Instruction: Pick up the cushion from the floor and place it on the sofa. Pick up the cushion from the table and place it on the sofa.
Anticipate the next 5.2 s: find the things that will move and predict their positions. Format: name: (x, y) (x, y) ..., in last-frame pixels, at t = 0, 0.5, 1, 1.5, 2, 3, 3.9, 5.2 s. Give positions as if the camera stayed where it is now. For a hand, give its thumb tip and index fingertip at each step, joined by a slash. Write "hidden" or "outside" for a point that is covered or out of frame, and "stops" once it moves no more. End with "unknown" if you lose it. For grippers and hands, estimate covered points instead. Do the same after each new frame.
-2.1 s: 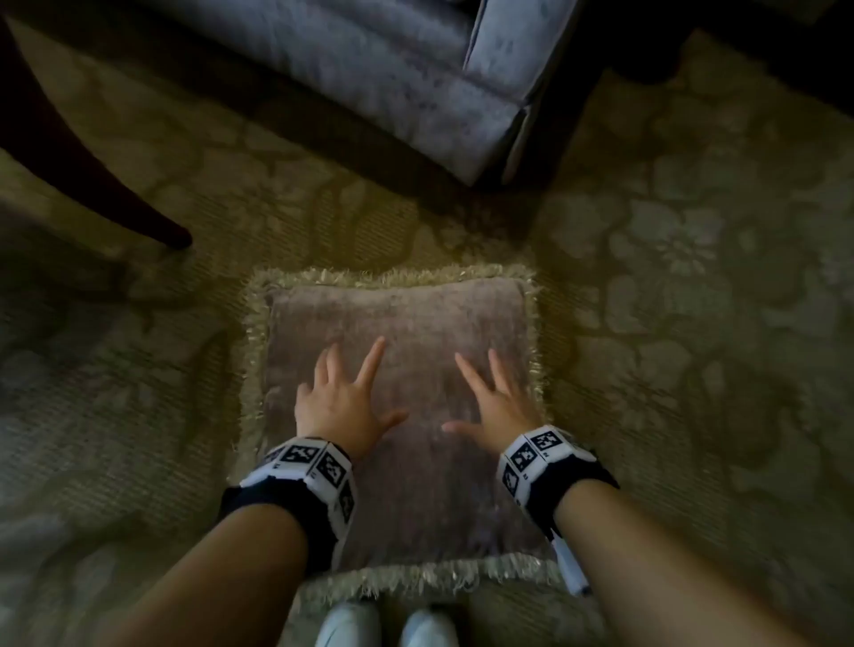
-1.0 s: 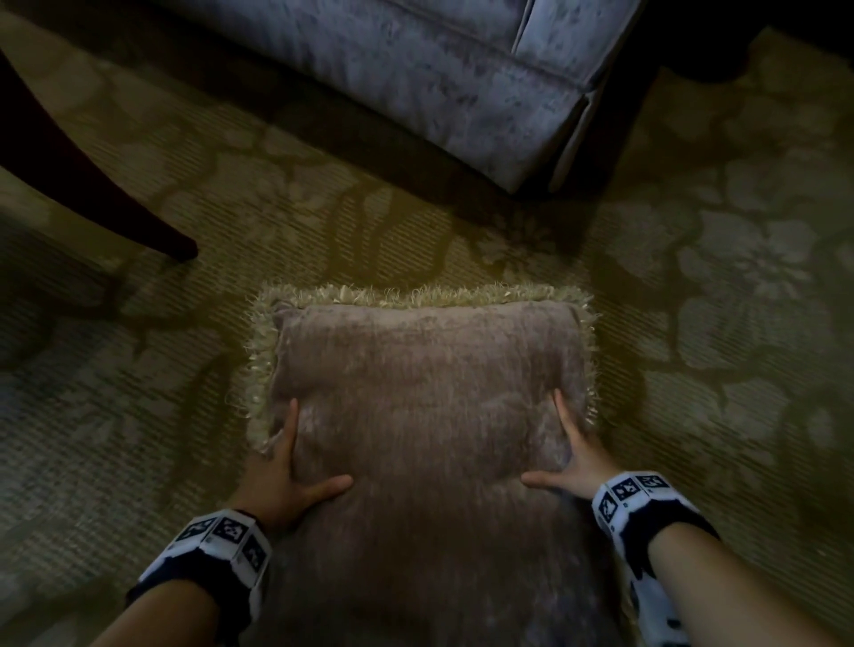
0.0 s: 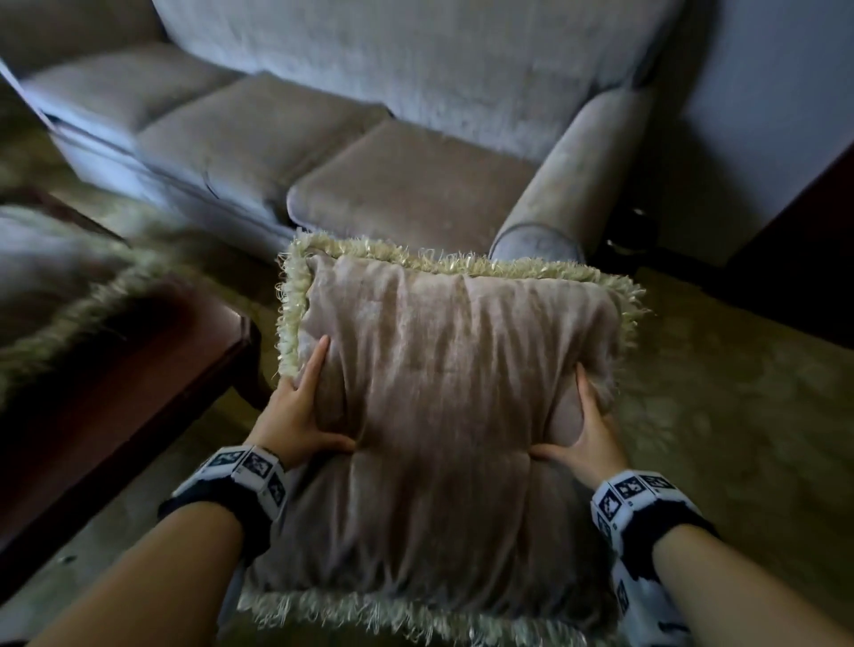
fringed taupe velvet cushion: (444, 440) (450, 120) outside outside (502, 23) (499, 74) (495, 59) hidden
left hand: (360, 445)/(321, 333) (302, 157)/outside outside outside (450, 36)/outside (444, 93)/(437, 50) (448, 37)/(446, 25) outside
right hand: (522, 448)/(581, 358) (572, 173)/(678, 37) outside outside (537, 62)/(586, 20) (521, 113)/(568, 80) (525, 45)/(549, 37) outside

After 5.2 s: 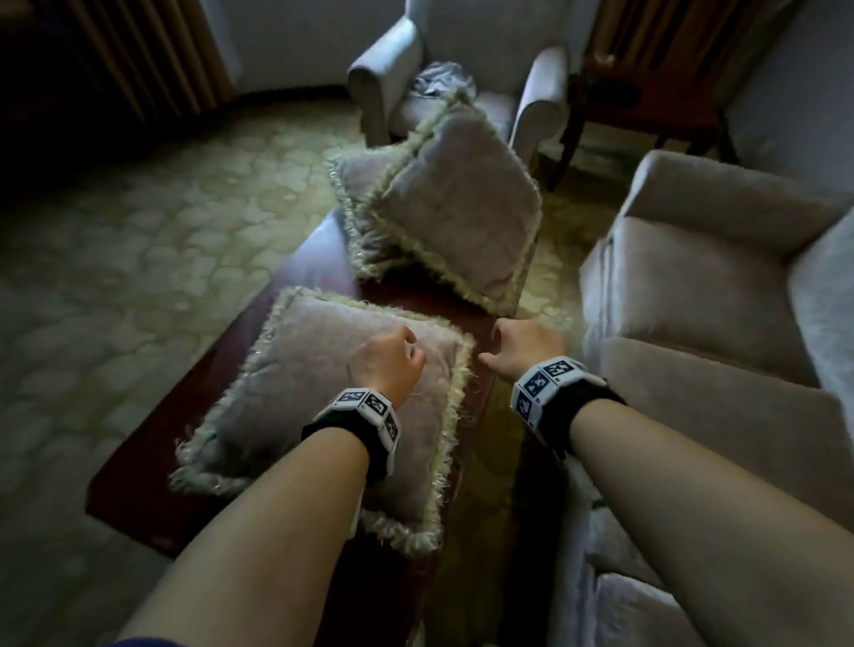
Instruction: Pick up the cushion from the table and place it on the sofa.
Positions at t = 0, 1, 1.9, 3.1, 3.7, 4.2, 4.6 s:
fringed taupe velvet cushion: (327, 400) (327, 400) (344, 386) (488, 249) outside outside outside
left hand: (421, 345)/(416, 340) (333, 374)/(295, 369) (320, 419)/(255, 442) (438, 247)/(385, 198) (833, 247)/(839, 174) outside outside
right hand: (482, 349)/(497, 344) (360, 382)/(321, 359) (368, 357)/(336, 314) (534, 240)/(552, 177) outside outside outside

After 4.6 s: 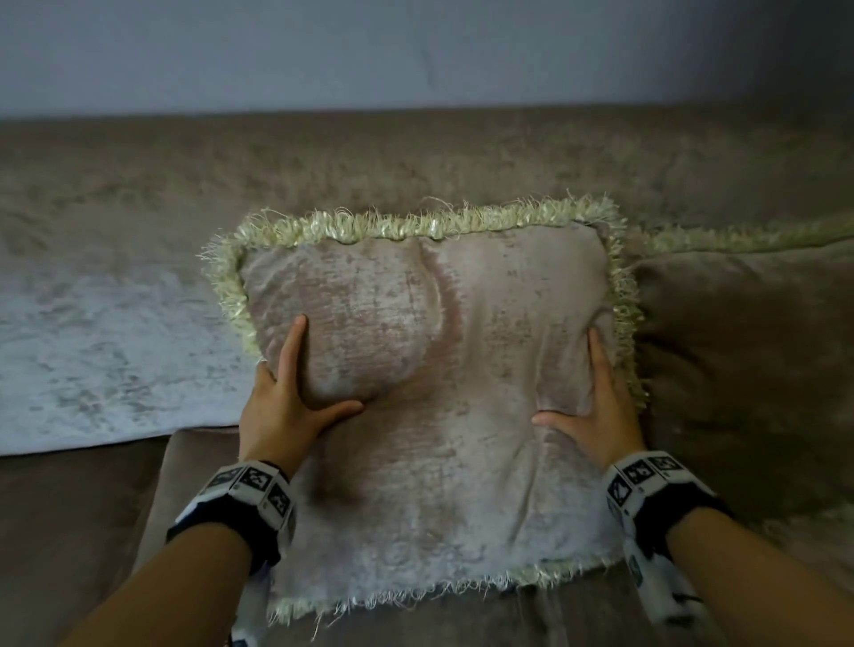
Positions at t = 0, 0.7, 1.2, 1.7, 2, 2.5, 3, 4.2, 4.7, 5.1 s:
fringed taupe velvet cushion: (440, 403) (445, 396) (459, 411) stops
left hand: (361, 406)/(298, 316) (381, 405)/(312, 325) (357, 379)/(324, 361) outside unknown
right hand: (531, 414)/(595, 322) (529, 402)/(579, 314) (516, 330)/(540, 339) outside unknown

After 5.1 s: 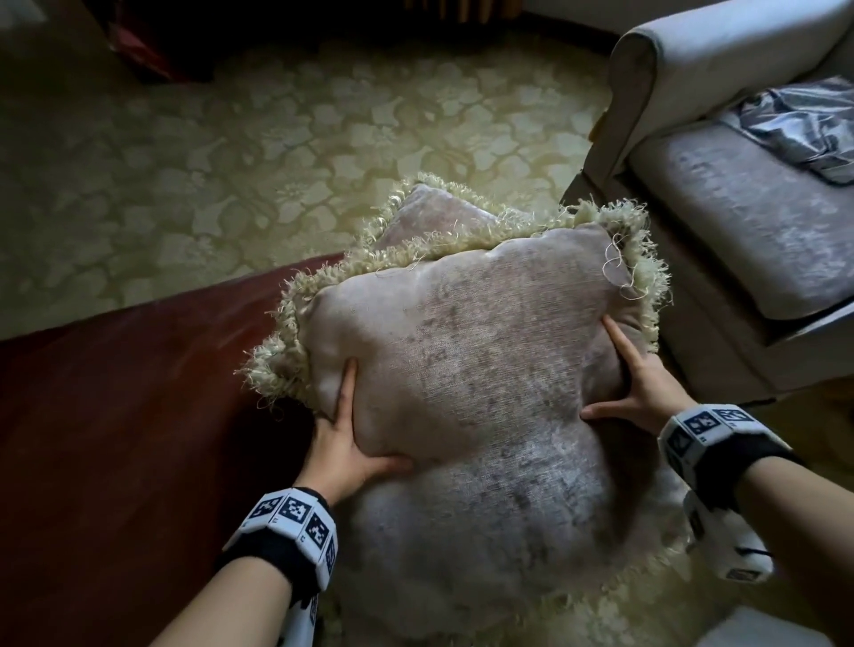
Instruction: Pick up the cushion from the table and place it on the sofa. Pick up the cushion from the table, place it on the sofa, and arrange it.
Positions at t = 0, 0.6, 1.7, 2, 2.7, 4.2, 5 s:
fringed taupe velvet cushion: (487, 420) (670, 423) hidden hidden hidden outside outside
left hand: (415, 456)/(340, 356) (544, 419)/(513, 238) unknown
right hand: (574, 417)/(601, 314) outside unknown

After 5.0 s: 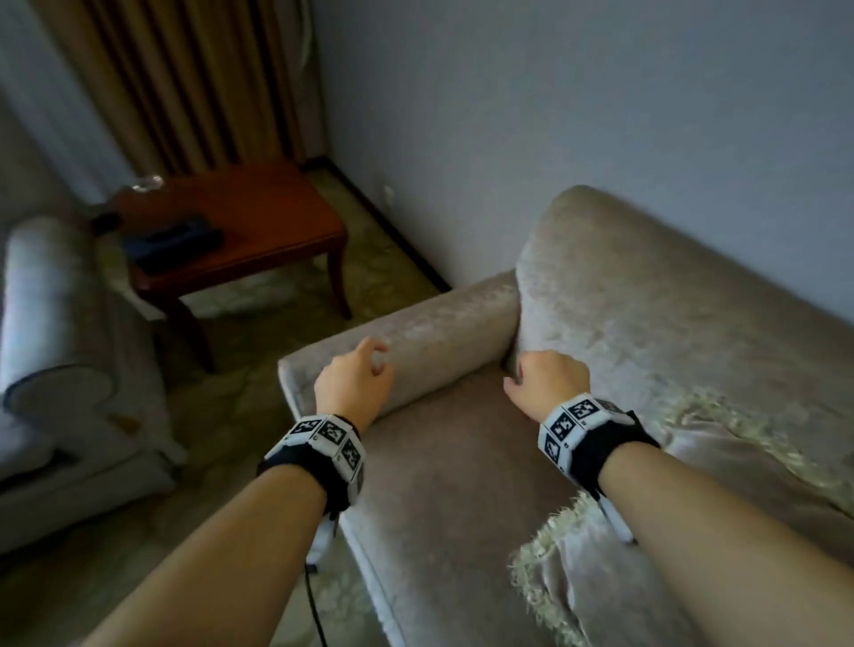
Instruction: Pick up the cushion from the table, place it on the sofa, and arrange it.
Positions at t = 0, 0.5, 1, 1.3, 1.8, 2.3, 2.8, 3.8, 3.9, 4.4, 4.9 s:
fringed taupe velvet cushion: hidden outside outside outside outside outside outside (249, 342) (327, 322) (514, 347) (538, 384)
left hand: (389, 359)/(392, 346) outside outside outside outside outside outside (195, 358)/(120, 314) (266, 332)/(203, 282) (461, 322)/(440, 262) (485, 370)/(480, 317)
right hand: (509, 371)/(523, 377) (116, 430)/(146, 424) outside outside outside outside outside (345, 329)/(364, 247) (406, 323)/(436, 244) (564, 384)/(635, 345) (576, 433)/(642, 408)

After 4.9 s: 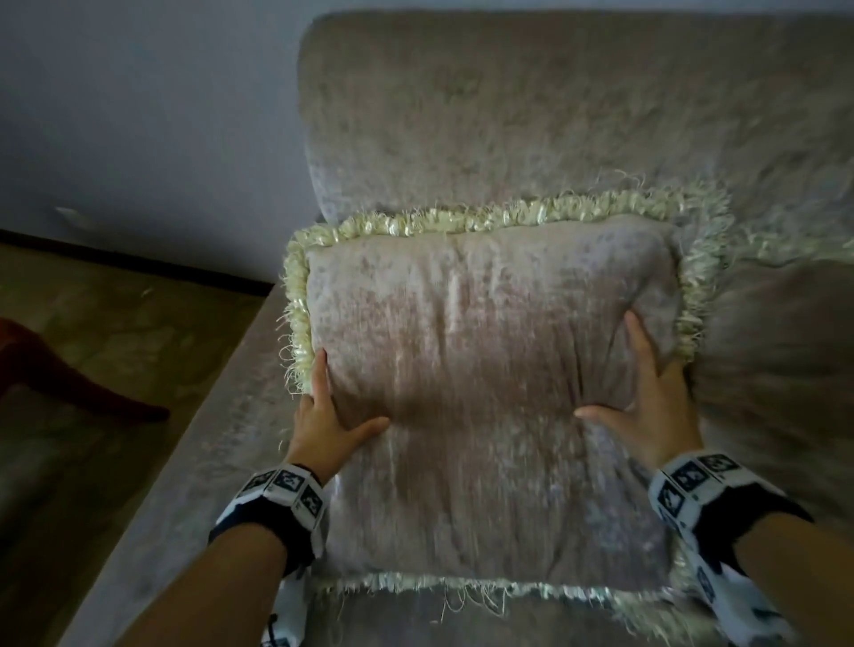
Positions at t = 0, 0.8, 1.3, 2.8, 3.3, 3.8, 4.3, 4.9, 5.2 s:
fringed taupe velvet cushion: (787, 394) (787, 394) (787, 394) (787, 394) (787, 394) (787, 394) (787, 394) outside outside
fringed taupe velvet cushion: (494, 400) (465, 407) (460, 408) (438, 352) (428, 355) (417, 348) (340, 325) stops
left hand: (392, 421)/(318, 345) (438, 437)/(437, 325) (440, 319)/(502, 220) (360, 381)/(320, 259) (370, 394)/(337, 268) (385, 381)/(350, 266) (701, 373)/(679, 272) outside outside
right hand: (577, 410)/(636, 312) (541, 418)/(598, 333) (589, 467)/(660, 369) (524, 389)/(554, 258) (532, 372)/(576, 248) (527, 363)/(555, 259) outside outside outside

